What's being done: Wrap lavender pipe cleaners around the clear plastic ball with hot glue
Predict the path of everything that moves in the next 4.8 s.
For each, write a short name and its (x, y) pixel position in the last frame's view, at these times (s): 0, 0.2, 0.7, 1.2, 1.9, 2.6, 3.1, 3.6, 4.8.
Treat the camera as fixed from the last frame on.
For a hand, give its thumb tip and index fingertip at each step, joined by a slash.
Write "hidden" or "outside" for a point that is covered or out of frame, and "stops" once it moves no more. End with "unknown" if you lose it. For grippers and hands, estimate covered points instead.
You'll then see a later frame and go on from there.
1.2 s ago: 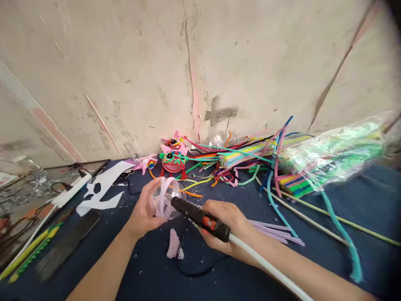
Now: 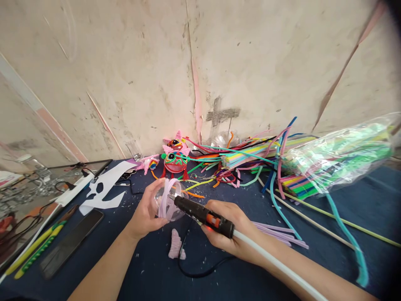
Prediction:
clear plastic ball with lavender pipe cleaners: (169, 200) (169, 199) (162, 195) (160, 198) (166, 201) (167, 203) (167, 202) (167, 205) (171, 204)
black hot glue gun: (206, 217) (211, 207) (228, 207) (240, 228) stops
left hand: (168, 221)/(162, 180) (167, 219)/(162, 180) (163, 207)/(154, 177) (167, 211)/(161, 183) (170, 216)/(166, 185) (171, 221)/(167, 189) (172, 219)/(164, 186) stops
right hand: (204, 221)/(210, 227) (208, 212)/(211, 218) (242, 212)/(237, 208) (171, 204)/(175, 204) (177, 194)/(181, 198) (178, 194)/(181, 197) (181, 196)/(181, 199) (179, 195)/(181, 199) (178, 195)/(185, 198)

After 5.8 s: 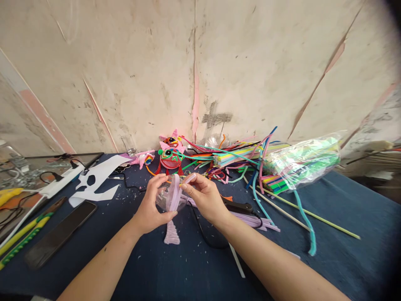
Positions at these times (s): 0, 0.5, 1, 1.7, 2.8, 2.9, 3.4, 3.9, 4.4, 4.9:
left hand: (173, 211)/(168, 178) (175, 213)/(168, 180) (175, 213)/(169, 181) (171, 202)/(160, 174) (163, 189)/(162, 175) (164, 189)/(163, 175) (158, 180)/(163, 178) (164, 194)/(161, 174) (165, 196)/(161, 179) (165, 195)/(160, 180)
right hand: (181, 183)/(184, 189) (179, 184)/(184, 189) (181, 184)/(184, 186) (184, 179)/(183, 176) (176, 193)/(179, 178) (171, 202)/(176, 177) (170, 203)/(176, 176) (174, 202)/(177, 176) (175, 205)/(173, 179) (175, 206)/(173, 179)

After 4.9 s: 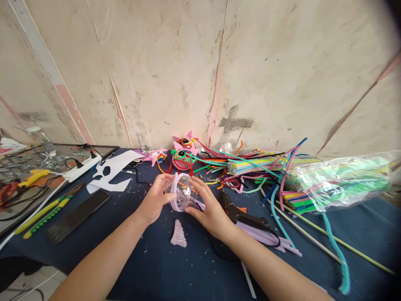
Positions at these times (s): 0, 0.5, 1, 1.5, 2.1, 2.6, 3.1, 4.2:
clear plastic ball with lavender pipe cleaners: (182, 192) (178, 191) (169, 179) (169, 179) (174, 182) (181, 190) (182, 193) (166, 200)
left hand: (177, 194)/(173, 179) (172, 184)/(175, 177) (158, 173)/(169, 171) (157, 173)/(170, 171) (164, 176)/(176, 174) (181, 201)/(174, 176) (185, 207)/(180, 177) (156, 172)/(156, 175)
right hand: (185, 207)/(186, 180) (195, 193)/(195, 177) (199, 187)/(198, 187) (195, 197)/(190, 197) (193, 197)/(190, 201) (188, 202)/(191, 181) (184, 204)/(191, 182) (182, 207)/(182, 196)

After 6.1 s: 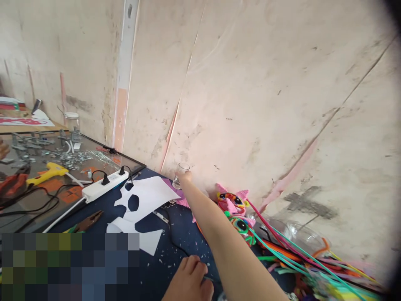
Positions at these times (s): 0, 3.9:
left hand: (208, 289)/(204, 288) (194, 265)/(191, 256)

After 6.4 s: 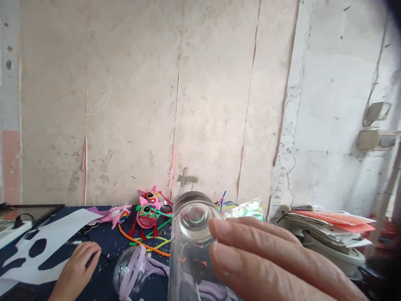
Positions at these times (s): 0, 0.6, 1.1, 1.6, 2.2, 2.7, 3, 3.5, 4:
clear drinking glass: hidden (180, 248) (118, 252) (104, 195) stops
left hand: (96, 251)/(101, 251) (97, 251)/(102, 251) (104, 252)/(107, 256) (100, 255)/(104, 258) (101, 254)/(106, 257) (99, 250)/(103, 253) (100, 254)/(103, 256) (96, 265)/(96, 261) (124, 287)/(128, 244)

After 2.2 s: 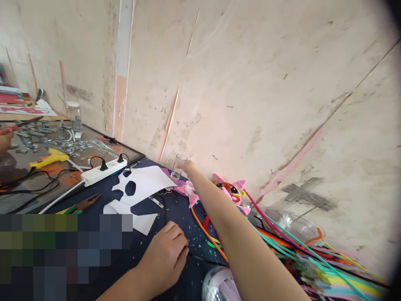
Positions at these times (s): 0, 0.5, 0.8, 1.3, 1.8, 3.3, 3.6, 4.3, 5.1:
clear plastic ball with lavender pipe cleaners: (221, 287) (221, 287) (221, 287) (221, 287) (223, 292) outside outside (265, 295) outside
left hand: (184, 245)/(188, 253) (180, 237)/(183, 241) (183, 245)/(185, 247) (187, 276)/(181, 256) outside/(219, 258) outside/(250, 277) (267, 294)/(247, 273) (260, 286)/(252, 294) outside/(272, 300)
right hand: (178, 162)/(180, 163) (251, 197)/(245, 188) unknown

